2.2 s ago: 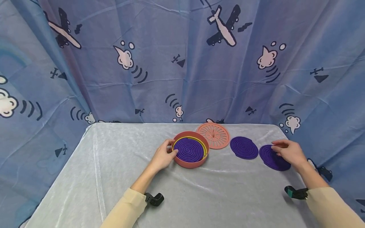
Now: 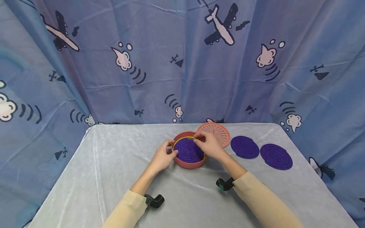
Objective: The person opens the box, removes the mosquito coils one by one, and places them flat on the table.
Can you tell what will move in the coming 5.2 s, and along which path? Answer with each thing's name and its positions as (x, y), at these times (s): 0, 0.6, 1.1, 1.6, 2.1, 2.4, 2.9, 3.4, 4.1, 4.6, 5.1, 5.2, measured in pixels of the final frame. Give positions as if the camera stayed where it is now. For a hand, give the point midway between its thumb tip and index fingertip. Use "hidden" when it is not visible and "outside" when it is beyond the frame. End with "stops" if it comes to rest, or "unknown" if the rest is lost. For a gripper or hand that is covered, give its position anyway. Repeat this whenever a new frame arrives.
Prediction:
purple mosquito coil: (189, 151) (189, 151) (189, 150) (189, 150) (189, 150) (189, 150) (189, 149) (189, 148) (199, 148) (218, 152) (236, 156) (239, 158)
right hand: (200, 139) (194, 140) (193, 141) (194, 141) (194, 140) (194, 139) (196, 138) (197, 141) (209, 138) (227, 142) (245, 147) (249, 149)

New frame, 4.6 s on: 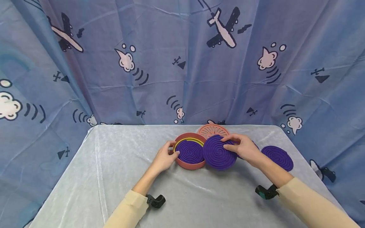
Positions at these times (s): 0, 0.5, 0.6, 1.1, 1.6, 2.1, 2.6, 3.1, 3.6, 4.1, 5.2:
purple mosquito coil: (220, 153) (237, 157) (241, 159) (254, 169) (261, 175) stops
right hand: (228, 143) (247, 148) (250, 150) (263, 160) (270, 165) (278, 165) (267, 158) (248, 147) (233, 142) (220, 141) (212, 145)

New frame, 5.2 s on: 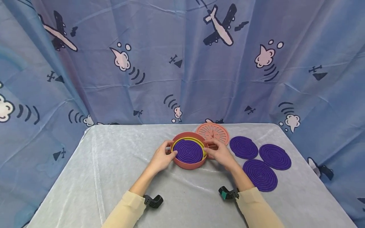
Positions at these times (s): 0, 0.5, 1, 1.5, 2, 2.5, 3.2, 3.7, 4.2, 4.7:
left hand: (182, 146) (182, 146) (181, 142) (189, 135) (198, 134) (200, 138) (199, 137) (198, 138) (198, 139) (196, 135)

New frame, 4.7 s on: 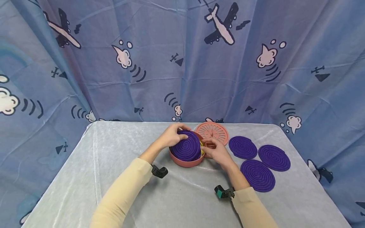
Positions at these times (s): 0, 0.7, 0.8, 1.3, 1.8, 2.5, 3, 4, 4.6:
purple mosquito coil: (185, 145) (175, 139) (172, 138) (155, 136) (137, 137) (125, 144) (123, 148) stops
left hand: (195, 134) (184, 126) (182, 125) (164, 124) (144, 124) (126, 134) (124, 139) (140, 136) (161, 137)

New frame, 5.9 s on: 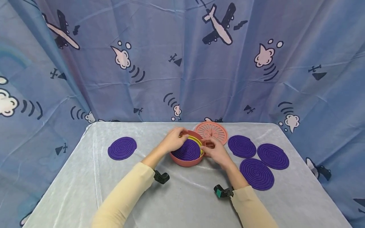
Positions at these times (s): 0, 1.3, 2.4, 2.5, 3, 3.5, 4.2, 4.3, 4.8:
purple mosquito coil: (186, 149) (186, 150) (186, 149) (186, 149) (186, 148) (183, 144) (169, 132) (165, 132) (150, 134)
left hand: (194, 133) (198, 139) (196, 137) (196, 137) (194, 139) (190, 132) (173, 120) (169, 120) (153, 123)

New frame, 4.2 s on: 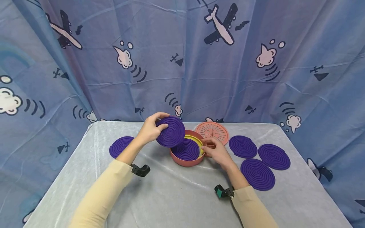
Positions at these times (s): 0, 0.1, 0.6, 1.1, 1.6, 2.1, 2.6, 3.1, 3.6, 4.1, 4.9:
purple mosquito coil: (170, 132) (166, 131) (152, 133) (153, 143) (155, 145) stops
left hand: (174, 120) (170, 120) (154, 123) (155, 134) (158, 136) (162, 133) (172, 131) (184, 131) (194, 133) (199, 135) (201, 138)

